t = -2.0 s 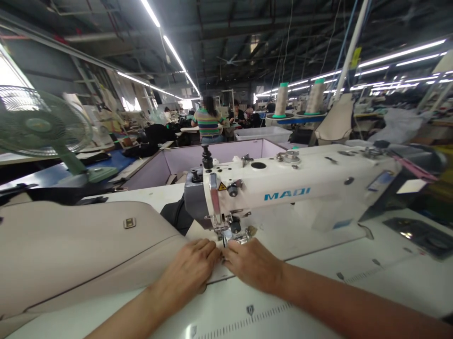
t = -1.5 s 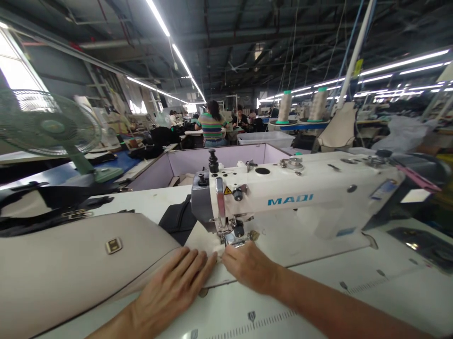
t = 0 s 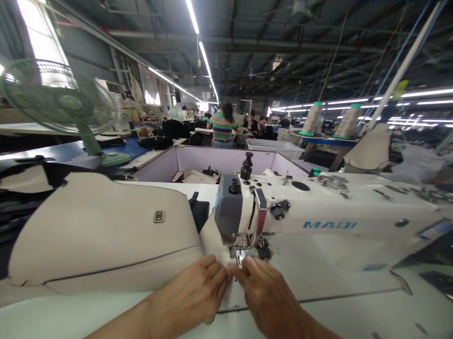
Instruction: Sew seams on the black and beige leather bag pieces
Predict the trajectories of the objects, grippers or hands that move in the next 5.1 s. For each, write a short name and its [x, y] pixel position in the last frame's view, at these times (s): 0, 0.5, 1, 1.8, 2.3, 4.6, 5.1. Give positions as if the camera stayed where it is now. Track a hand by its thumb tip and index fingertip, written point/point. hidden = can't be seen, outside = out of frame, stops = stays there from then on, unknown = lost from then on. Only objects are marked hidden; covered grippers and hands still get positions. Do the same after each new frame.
beige and black leather bag piece with metal clasp: [120, 235] [125, 230] [128, 229] [124, 231] [124, 232] hidden [136, 311]
left hand: [224, 289]/[225, 283] [222, 280]/[225, 278] [223, 274]/[226, 273] [225, 274]/[225, 274] [225, 270]/[224, 272] unknown
right hand: [245, 283]/[229, 267] [244, 279]/[231, 265] [244, 278]/[232, 268] [245, 280]/[232, 270] [247, 277]/[233, 270] outside/[63, 336] [216, 336]/outside

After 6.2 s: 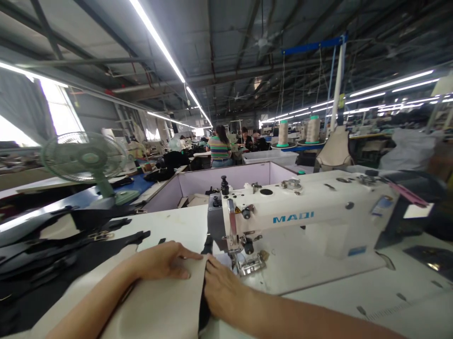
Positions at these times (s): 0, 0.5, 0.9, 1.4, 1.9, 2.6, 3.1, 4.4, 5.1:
beige and black leather bag piece with metal clasp: [145, 301] [151, 300] [153, 300] [159, 302] [159, 306] [151, 324] [159, 301] [140, 330] [156, 316]
left hand: [193, 280]/[207, 260] [210, 287]/[226, 272] [216, 272]/[222, 267] [221, 276]/[220, 282] [225, 271]/[222, 276] [221, 277]/[222, 284] [223, 274]/[221, 281] [223, 287]/[231, 279] [222, 293]/[231, 295]
right hand: [202, 293]/[197, 284] [222, 312]/[221, 316] [233, 313]/[228, 294] [237, 317]/[231, 297] [240, 312]/[230, 298] [236, 321]/[238, 329] outside/[232, 337] [236, 318]/[231, 327] [239, 315]/[223, 300]

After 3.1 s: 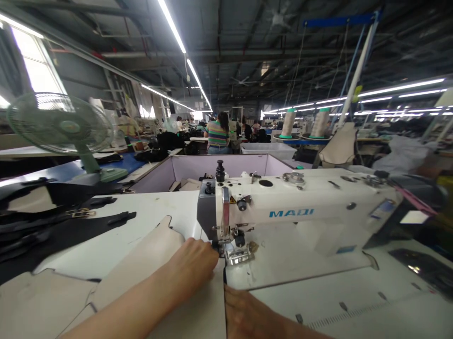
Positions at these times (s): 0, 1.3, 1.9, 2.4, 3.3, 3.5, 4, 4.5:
beige and black leather bag piece with metal clasp: [138, 287] [114, 317] [132, 304] [135, 285] [137, 287] [140, 279] stops
metal swing-away seam guide: [239, 256] [239, 256] [239, 256] [239, 256] [239, 256] [239, 256] [239, 256] [247, 264]
left hand: [210, 263]/[207, 270] [209, 277]/[217, 269] [207, 284]/[216, 285] [206, 284]/[217, 277] [209, 275]/[216, 270] [209, 267]/[217, 270] [204, 273]/[216, 274] [204, 271]/[213, 274]
right hand: [209, 328]/[214, 325] [219, 308]/[214, 316] [223, 306]/[207, 290] unknown

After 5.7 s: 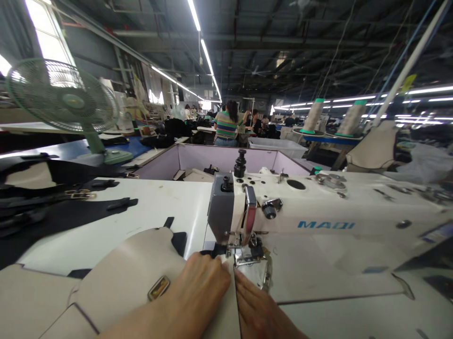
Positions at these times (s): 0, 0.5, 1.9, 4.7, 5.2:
beige and black leather bag piece with metal clasp: [134, 287] [128, 295] outside [158, 264] [162, 256]
left hand: [210, 283]/[222, 281] [205, 276]/[217, 278] outside unknown
right hand: [236, 304]/[218, 288] [231, 307]/[214, 287] outside [238, 304]/[231, 290] [245, 289]/[229, 281]

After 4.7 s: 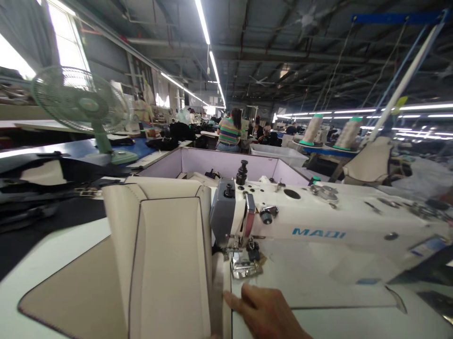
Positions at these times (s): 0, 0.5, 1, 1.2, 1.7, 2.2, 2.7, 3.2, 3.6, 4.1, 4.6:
beige and black leather bag piece with metal clasp: [159, 264] [163, 256] [168, 239] [169, 229] [172, 208] [157, 232] [152, 234] [154, 226] [157, 221] [162, 221] [162, 220]
right hand: [233, 307]/[226, 293] [240, 293]/[225, 284] [237, 291]/[228, 293] [237, 295]/[230, 294] [225, 287]/[227, 294] [234, 305]/[225, 304] [222, 304]/[222, 284] [227, 286]/[223, 263] [225, 282]/[222, 264] [226, 284]/[223, 264] [224, 286]/[223, 266]

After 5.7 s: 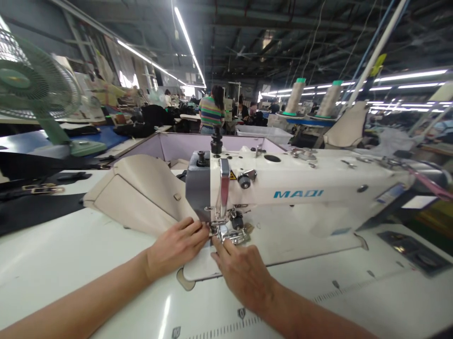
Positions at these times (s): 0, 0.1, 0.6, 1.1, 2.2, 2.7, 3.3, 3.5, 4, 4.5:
beige and black leather bag piece with metal clasp: [145, 198] [146, 197] [140, 197] [138, 201] [134, 205] [103, 244] [42, 284] [28, 284] outside [35, 258]
left hand: [206, 237]/[209, 234] [206, 237]/[210, 235] [203, 238]/[206, 238] [205, 239]/[205, 239] [206, 242]/[205, 241] [167, 293]/[178, 278] outside/[157, 309] outside/[146, 305] [95, 327]/[80, 277] [83, 294]/[104, 282]
right hand: [213, 254]/[213, 236] [213, 254]/[213, 237] [215, 252]/[213, 238] [215, 250]/[212, 239] [218, 251]/[215, 243] [219, 253]/[216, 251] [218, 253]/[215, 245] [216, 258]/[212, 249] [119, 301]/[100, 289] [135, 281]/[141, 279]

